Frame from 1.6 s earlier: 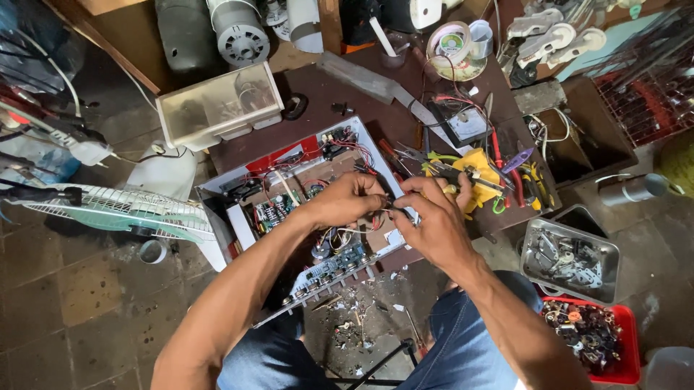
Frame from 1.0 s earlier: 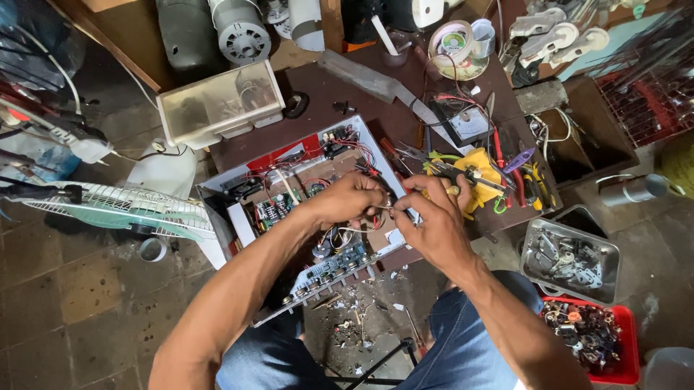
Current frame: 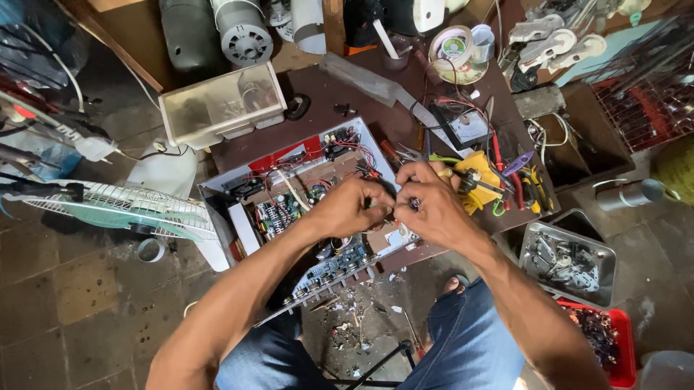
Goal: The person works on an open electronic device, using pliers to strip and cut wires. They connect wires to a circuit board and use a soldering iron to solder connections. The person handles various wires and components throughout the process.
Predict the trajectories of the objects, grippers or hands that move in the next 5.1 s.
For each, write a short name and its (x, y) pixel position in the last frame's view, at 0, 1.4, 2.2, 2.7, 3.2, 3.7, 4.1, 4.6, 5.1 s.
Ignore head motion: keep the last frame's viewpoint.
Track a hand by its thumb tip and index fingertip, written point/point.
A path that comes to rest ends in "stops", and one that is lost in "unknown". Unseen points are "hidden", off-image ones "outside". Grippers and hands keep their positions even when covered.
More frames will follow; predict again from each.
small yellow-handled tool: hidden (453, 192) (436, 172) (439, 179) (431, 184) (425, 188) (431, 188) (446, 174) (450, 185)
left hand: (384, 212)/(395, 211) (384, 207)/(388, 211) (380, 210)/(377, 213) (383, 207)/(382, 215) (380, 205)/(376, 210) (380, 208)/(372, 208) (381, 206)/(373, 208) (385, 211)/(388, 210) (384, 210)/(384, 212)
right hand: (400, 209)/(405, 210) (397, 208)/(399, 207) (397, 210)/(399, 206) (391, 211)/(398, 203) (391, 206)/(395, 210) (393, 207)/(391, 210) (391, 208)/(392, 207) (398, 207)/(399, 209) (392, 210)/(398, 199)

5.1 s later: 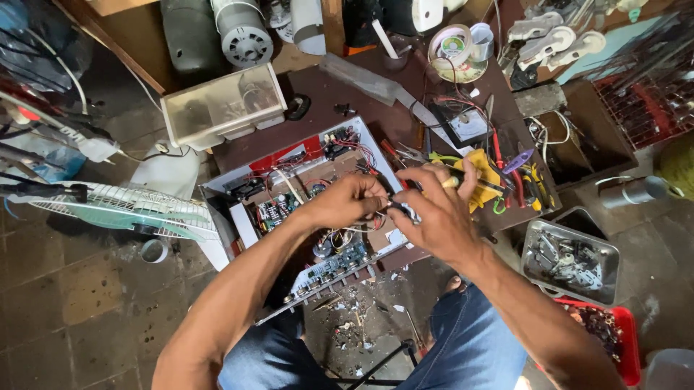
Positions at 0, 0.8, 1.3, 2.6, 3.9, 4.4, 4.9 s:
small yellow-handled tool: (449, 183) (440, 179) (436, 211) stops
thin green and white wires: (387, 203) (389, 200) (374, 198) (372, 199) (378, 200) (376, 196) (376, 194)
left hand: (384, 208)/(384, 210) (387, 205)/(389, 202) (371, 222)/(377, 190) (362, 209)/(368, 202) (370, 213)/(370, 202) (372, 205)/(374, 196) (369, 208)/(376, 187)
right hand: (392, 208)/(397, 197) (397, 205)/(397, 205) (418, 215)/(414, 205) (416, 214)/(415, 205) (412, 218)/(412, 210) stops

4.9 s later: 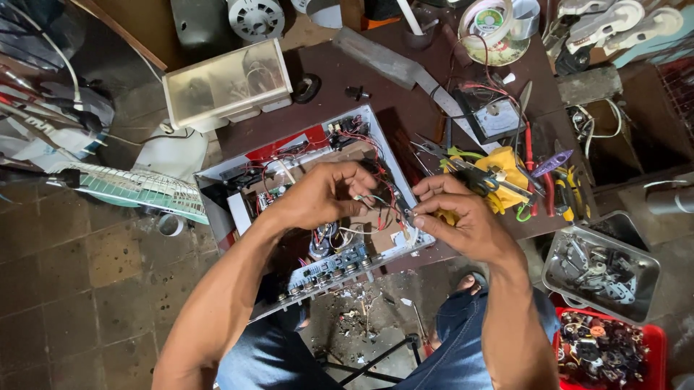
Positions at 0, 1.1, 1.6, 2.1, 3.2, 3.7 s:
small yellow-handled tool: (446, 219) (445, 217) (445, 217) (438, 218) (470, 197) (472, 206)
thin green and white wires: (376, 198) (375, 194) (377, 193) (386, 193) (391, 202) (394, 202)
left hand: (367, 214)/(376, 190) (365, 182)/(363, 185) (369, 180)/(367, 179) (380, 194)/(379, 178) (390, 212)/(394, 191) (392, 210)/(396, 189)
right hand: (415, 224)/(412, 217) (416, 222)/(413, 218) (414, 223)/(412, 218) (404, 218)/(405, 213) (409, 212)/(413, 213) (407, 211)/(413, 217)

